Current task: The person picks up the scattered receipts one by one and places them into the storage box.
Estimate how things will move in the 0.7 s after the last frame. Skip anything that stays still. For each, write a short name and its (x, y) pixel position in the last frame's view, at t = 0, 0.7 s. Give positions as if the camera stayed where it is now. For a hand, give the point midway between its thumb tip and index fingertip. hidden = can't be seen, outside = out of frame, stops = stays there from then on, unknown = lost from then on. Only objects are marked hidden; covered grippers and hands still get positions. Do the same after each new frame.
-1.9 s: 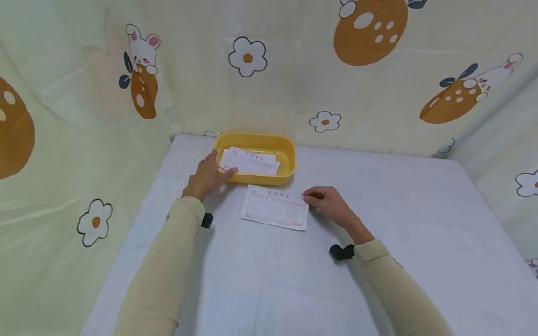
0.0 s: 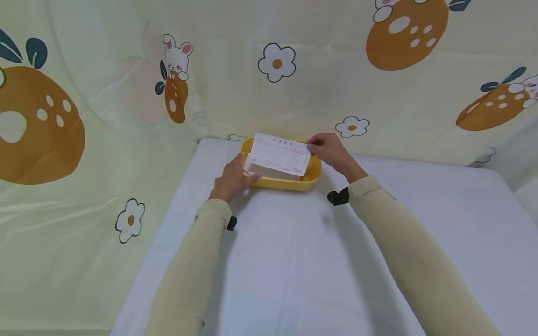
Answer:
white paper receipt with red print: (280, 154) (276, 168)

